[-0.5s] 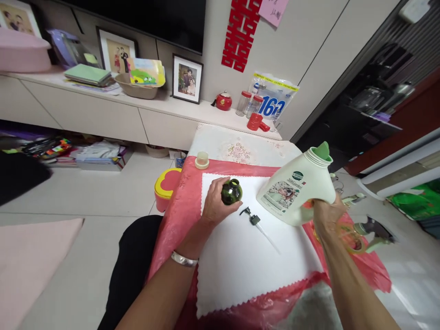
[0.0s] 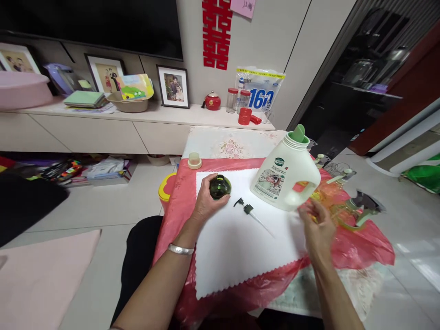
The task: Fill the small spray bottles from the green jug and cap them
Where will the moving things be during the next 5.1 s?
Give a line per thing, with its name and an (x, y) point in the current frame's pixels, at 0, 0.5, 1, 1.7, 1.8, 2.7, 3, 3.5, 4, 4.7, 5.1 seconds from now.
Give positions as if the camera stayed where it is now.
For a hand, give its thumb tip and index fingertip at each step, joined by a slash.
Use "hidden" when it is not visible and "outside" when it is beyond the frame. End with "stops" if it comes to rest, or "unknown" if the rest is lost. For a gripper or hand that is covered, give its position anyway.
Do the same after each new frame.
pale green detergent jug: (283, 173) (283, 173) (283, 173) (283, 173) (283, 173) (283, 174) (264, 166) stops
dark green bottle: (219, 188) (221, 188) (239, 226) (240, 229) (239, 229) (242, 230) (243, 229) (242, 227) (240, 230) (241, 234) (243, 232)
dark pump cap with tube: (247, 208) (245, 206) (305, 218) (258, 211) (251, 212) (238, 214) (237, 214) (237, 211) (246, 217) stops
left hand: (227, 195)/(217, 176) (229, 195)/(218, 175) (248, 236)/(235, 206) (252, 241)/(237, 210) (251, 239)/(239, 210) (251, 243)/(237, 210) (251, 244)/(237, 210) (253, 244)/(236, 210) (251, 241)/(237, 211) (244, 241)/(239, 215) (248, 227)/(237, 216)
right hand: (300, 205)/(306, 198) (244, 212)/(245, 209) (304, 224)/(300, 210) (257, 219)/(252, 208) (251, 222)/(244, 214) (297, 177)/(298, 175) (281, 169)/(280, 169) (281, 205)/(279, 193) (242, 224)/(239, 216) (243, 229)/(241, 215) (248, 225)/(244, 215)

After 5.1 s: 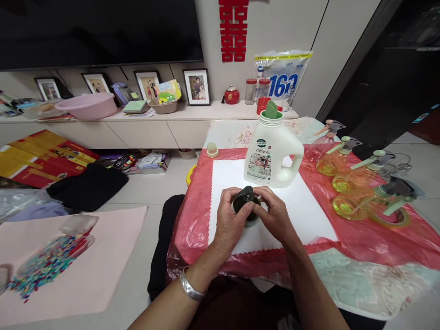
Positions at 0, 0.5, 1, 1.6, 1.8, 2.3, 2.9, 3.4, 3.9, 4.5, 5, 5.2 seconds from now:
left hand: (250, 203)/(241, 193) (248, 202)/(241, 192) (250, 200)/(244, 194) (254, 201)/(243, 192) (250, 199)/(244, 193) (252, 217)/(242, 189) stops
right hand: (252, 202)/(248, 193) (252, 203)/(246, 194) (251, 204)/(250, 195) (252, 204)/(248, 196) (251, 204)/(249, 196) (247, 204)/(246, 194) (249, 203)/(245, 195) (248, 203)/(246, 195) (251, 203)/(248, 187) (248, 203)/(253, 179) (247, 204)/(250, 182) (244, 205)/(249, 184)

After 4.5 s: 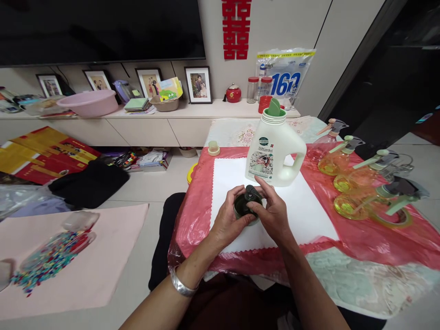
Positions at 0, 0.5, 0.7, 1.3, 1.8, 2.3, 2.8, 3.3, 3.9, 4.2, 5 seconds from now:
dark green bottle: (246, 207) (246, 206) (248, 206) (249, 206) (310, 196) (326, 181) (323, 182) (319, 184) stops
dark pump cap with tube: (251, 193) (250, 193) (252, 193) (252, 191) (319, 178) (340, 164) (339, 166) stops
left hand: (254, 215)/(243, 188) (255, 215)/(243, 188) (254, 214)/(241, 189) (254, 215)/(243, 190) (311, 212)/(300, 182) (323, 193)/(321, 168) (321, 197)/(308, 169) (287, 212)/(281, 195) (247, 220)/(242, 206) (241, 231)/(235, 200) (242, 229)/(242, 201)
right hand: (249, 201)/(254, 178) (249, 202)/(251, 180) (245, 203)/(250, 182) (262, 200)/(264, 184) (372, 241)/(345, 227) (379, 248)/(347, 229) (380, 242)/(352, 221) (344, 224)/(324, 210) (261, 229)/(257, 218) (266, 232)/(262, 219) (284, 234)/(306, 210)

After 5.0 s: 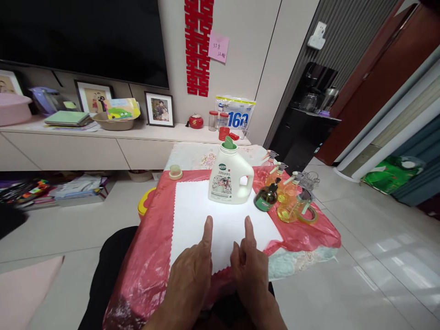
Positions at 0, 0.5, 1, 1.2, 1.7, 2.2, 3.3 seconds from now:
dark green bottle: (266, 198) (266, 198) (266, 198) (266, 198) (266, 198) (266, 198) (251, 206)
left hand: (206, 251)/(205, 221) (204, 252)/(201, 222) (203, 253)/(202, 223) (204, 252)/(204, 224) (204, 253)/(216, 224) (208, 250)/(216, 236) (208, 252)/(215, 238)
right hand: (241, 244)/(252, 219) (240, 247)/(254, 223) (240, 248)/(254, 223) (240, 247)/(254, 222) (243, 237)/(246, 219) (262, 198)/(284, 189) (249, 211)/(268, 184)

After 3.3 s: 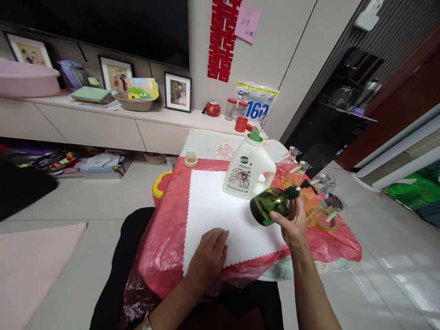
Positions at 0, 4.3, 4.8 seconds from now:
dark pump cap with tube: (296, 191) (215, 164) (200, 185)
left hand: (221, 244)/(229, 232) (221, 166)/(217, 163) (208, 184)/(203, 187)

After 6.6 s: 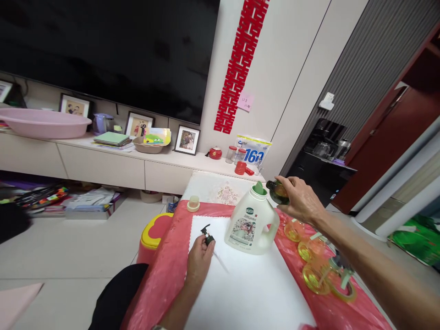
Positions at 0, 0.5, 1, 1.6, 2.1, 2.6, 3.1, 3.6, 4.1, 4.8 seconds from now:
dark green bottle: (280, 192) (278, 191) (278, 189) (279, 188) (280, 188) (280, 187) (279, 187) (278, 185) (276, 183) (275, 179)
right hand: (283, 202)/(276, 179) (283, 199)/(272, 179) (284, 199)/(272, 179) (285, 197)/(273, 178) (288, 196)/(274, 177) (288, 195)/(273, 177) (286, 193)/(271, 178) (287, 191)/(271, 178) (287, 187)/(269, 177) (287, 183)/(267, 175)

